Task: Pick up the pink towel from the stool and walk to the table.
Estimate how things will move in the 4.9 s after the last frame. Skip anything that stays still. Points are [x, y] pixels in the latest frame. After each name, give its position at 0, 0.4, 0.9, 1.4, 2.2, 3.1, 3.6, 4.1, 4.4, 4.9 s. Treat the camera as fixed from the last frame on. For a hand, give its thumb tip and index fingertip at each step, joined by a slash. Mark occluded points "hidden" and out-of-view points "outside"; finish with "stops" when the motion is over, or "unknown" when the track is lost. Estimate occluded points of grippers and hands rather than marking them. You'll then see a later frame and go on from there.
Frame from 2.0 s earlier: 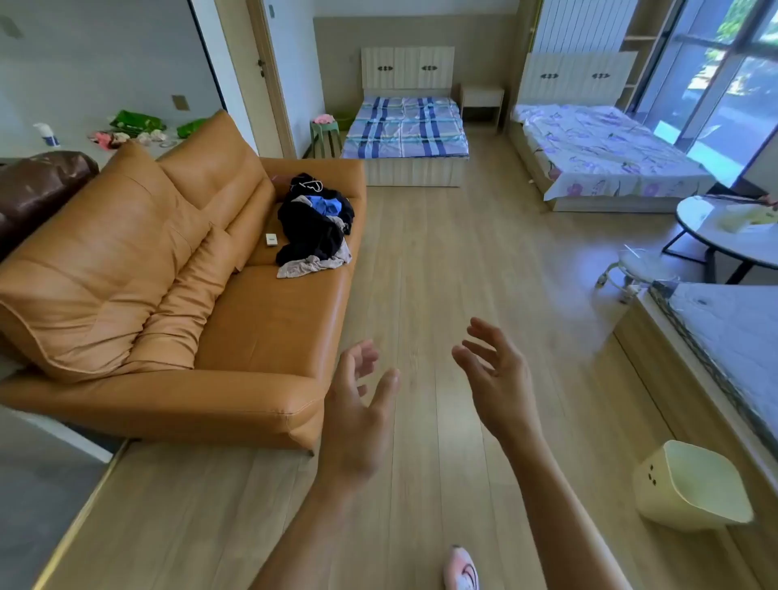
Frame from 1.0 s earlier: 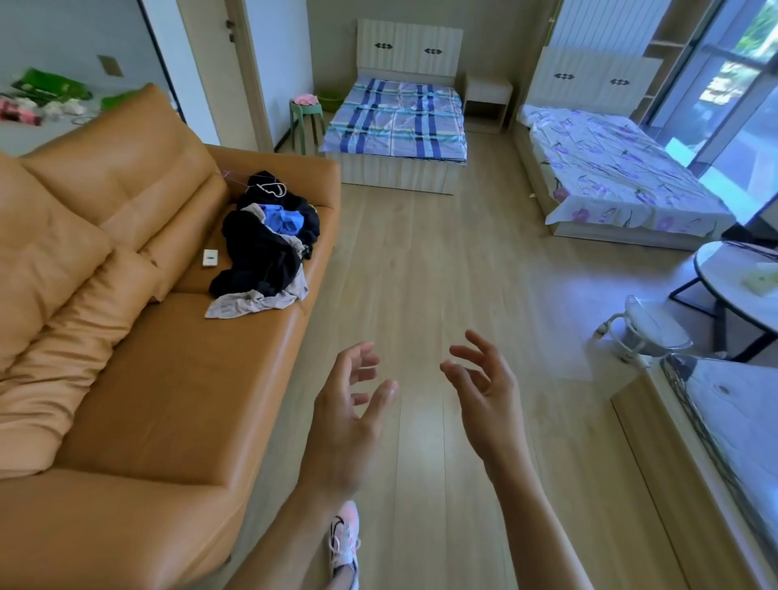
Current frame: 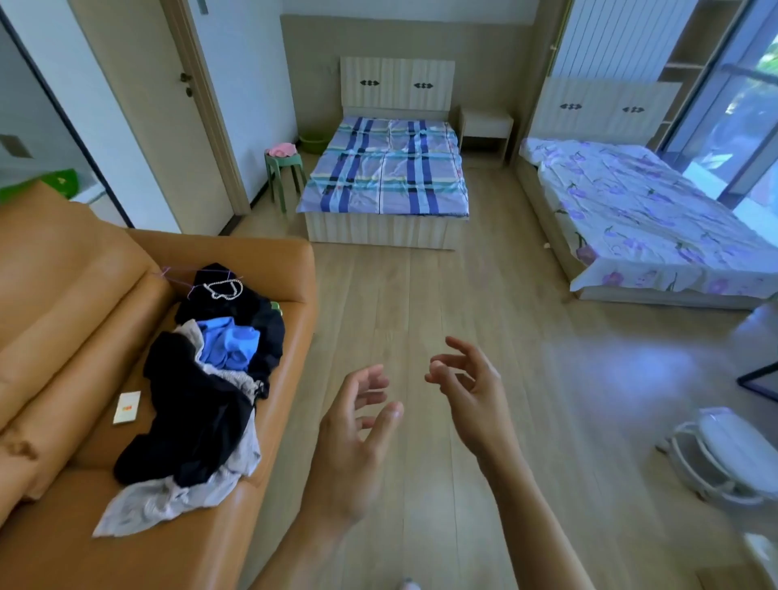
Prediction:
left hand: [398, 401]/[389, 367] [406, 252]/[403, 244] [388, 150]/[388, 149] [376, 116]/[374, 115] [321, 82]/[320, 84] [265, 74]/[265, 77] [251, 67]/[252, 68] [264, 88]/[265, 90] [277, 114]/[278, 119] [290, 148]/[289, 152]
right hand: [434, 360]/[445, 336] [422, 262]/[426, 247] [406, 170]/[411, 165] [391, 130]/[391, 128] [336, 93]/[336, 93] [274, 86]/[275, 88] [266, 85]/[269, 88] [275, 91]/[278, 95] [281, 102]/[285, 105] [285, 120]/[292, 125]

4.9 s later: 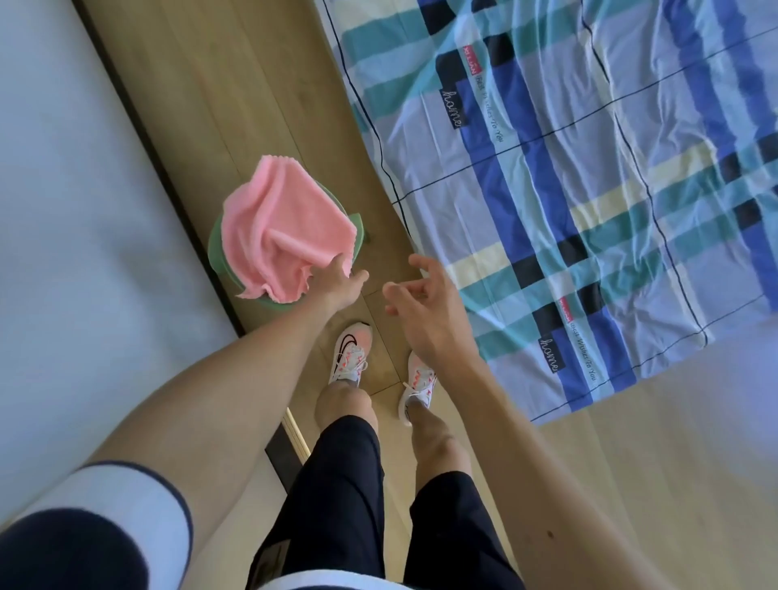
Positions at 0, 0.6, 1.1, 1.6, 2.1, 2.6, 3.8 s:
pink towel: [283, 229] [306, 223] [602, 342] outside outside outside outside
left hand: [366, 271]/[341, 254] [358, 249]/[350, 263] [720, 377]/[759, 348] outside outside outside outside
right hand: [386, 282]/[409, 254] [428, 286]/[452, 254] outside outside outside outside outside

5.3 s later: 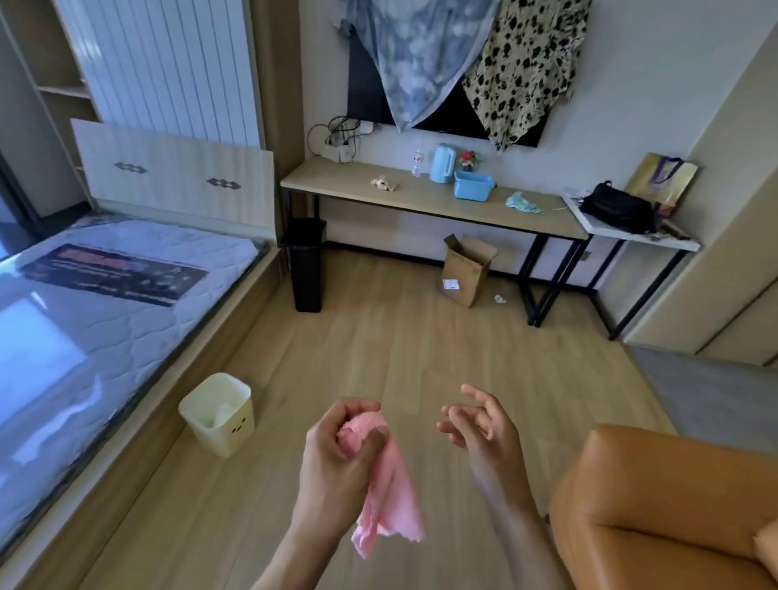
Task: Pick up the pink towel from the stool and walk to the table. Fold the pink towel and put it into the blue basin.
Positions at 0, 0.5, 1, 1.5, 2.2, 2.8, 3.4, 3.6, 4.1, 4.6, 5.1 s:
pink towel: [384, 484] [419, 270] [432, 187] [425, 153] [427, 129] [424, 132] [426, 141] [427, 142] [430, 147] [426, 172] [425, 184]
left hand: [380, 431]/[383, 413] [417, 246]/[418, 240] [427, 175]/[428, 167] [424, 144]/[424, 138] [425, 121]/[425, 120] [422, 126]/[427, 123] [430, 127]/[430, 128] [429, 127]/[428, 129] [422, 134]/[421, 136] [411, 175]/[412, 175] [411, 182]/[409, 184]
right hand: [448, 405]/[458, 387] [456, 256]/[461, 252] [455, 182]/[456, 178] [446, 155]/[450, 154] [433, 130]/[432, 130] [422, 132]/[426, 129] [435, 144]/[435, 138] [443, 149]/[440, 145] [452, 146]/[450, 146] [444, 181]/[442, 180] [443, 190]/[442, 190]

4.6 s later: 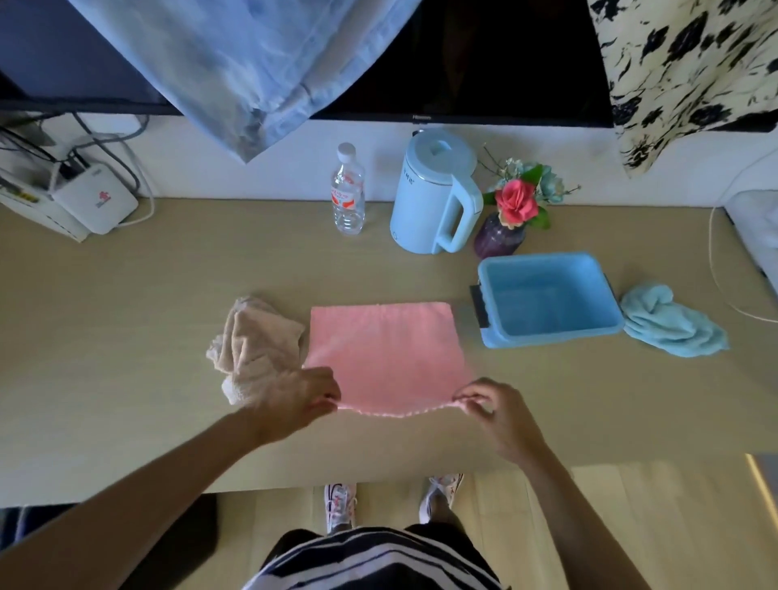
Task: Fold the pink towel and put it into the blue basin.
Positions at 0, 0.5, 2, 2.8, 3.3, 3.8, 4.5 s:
pink towel: [387, 358] [390, 375] [387, 357] [392, 345] [388, 360] stops
left hand: [335, 409]/[336, 403] [340, 391]/[334, 394] [348, 317]/[343, 321] [394, 366]/[381, 334] [387, 403]/[387, 344] [382, 408]/[381, 395] [372, 364]/[361, 349]
right hand: [461, 403]/[453, 400] [455, 397]/[453, 400] [452, 326]/[449, 328] [422, 386]/[429, 363] [424, 434]/[412, 404] [413, 373]/[416, 387] [415, 341]/[420, 333]

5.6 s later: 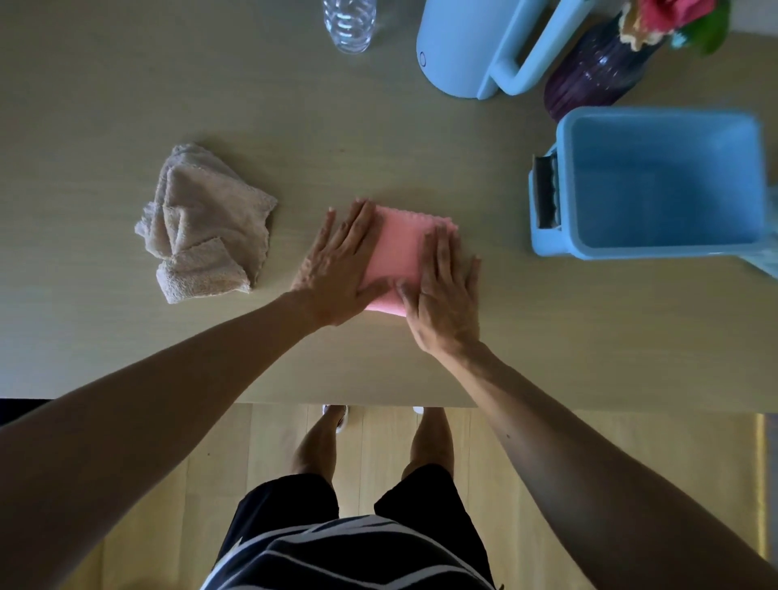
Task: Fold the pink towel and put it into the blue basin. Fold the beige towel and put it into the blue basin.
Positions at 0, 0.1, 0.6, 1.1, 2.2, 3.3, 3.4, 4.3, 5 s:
pink towel: [401, 259] [405, 260] [405, 270] [638, 198] [643, 193] [602, 215] [616, 212] [626, 208] [626, 208]
beige towel: [207, 224] [207, 224] [207, 224] [207, 224] [207, 224] [207, 224] [207, 224] [206, 214] [272, 222]
left hand: [392, 278]/[374, 214] [397, 263]/[386, 204] [400, 266]/[397, 245] [678, 199]/[641, 120] [636, 227]/[633, 168] [602, 244]/[598, 186] [625, 232]/[610, 180] [279, 267]/[247, 230] [223, 228]/[235, 206]
right hand: [399, 277]/[436, 235] [412, 275]/[452, 236] [447, 312]/[515, 269] [696, 236]/[777, 145] [717, 181]/[692, 166] [642, 206]/[624, 186] [651, 207]/[637, 184] [374, 275]/[382, 240] [330, 254]/[340, 190]

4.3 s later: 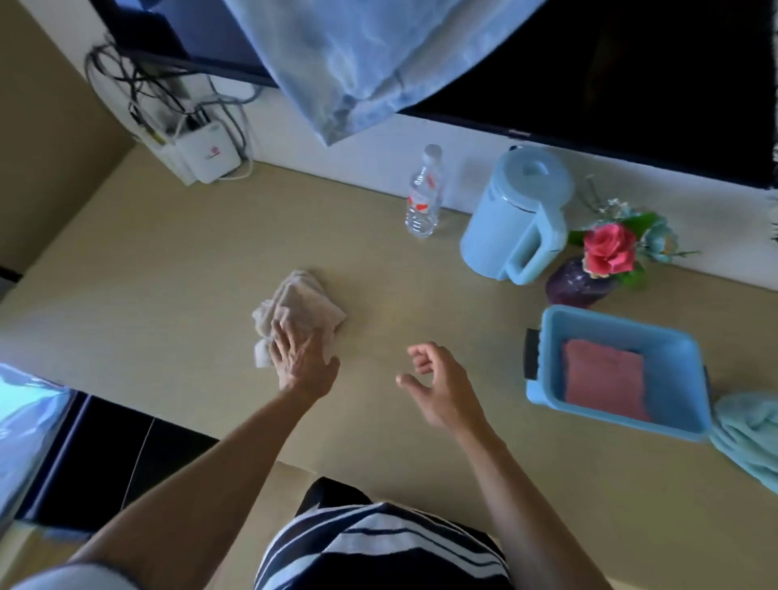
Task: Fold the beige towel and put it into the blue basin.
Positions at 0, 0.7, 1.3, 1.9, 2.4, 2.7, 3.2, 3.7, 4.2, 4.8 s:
beige towel: [299, 314] [343, 330] [356, 325] [381, 309] [382, 261] [373, 324] [368, 394] [373, 390] [379, 386] [364, 375]
left hand: [336, 360]/[323, 330] [317, 327]/[329, 317] [331, 290]/[328, 302] [310, 254]/[299, 247] [296, 227]/[292, 219] [290, 342]/[295, 330] [311, 367]/[309, 360] [316, 347]/[322, 334] [340, 401]/[348, 356] [357, 398]/[373, 381]
right hand: [399, 379]/[410, 357] [376, 358]/[391, 322] [403, 281]/[402, 295] [427, 291]/[442, 284] [469, 272]/[473, 267] [431, 390]/[429, 384] [435, 413]/[439, 408] [445, 380]/[444, 369] [414, 421]/[418, 395] [404, 436]/[383, 411]

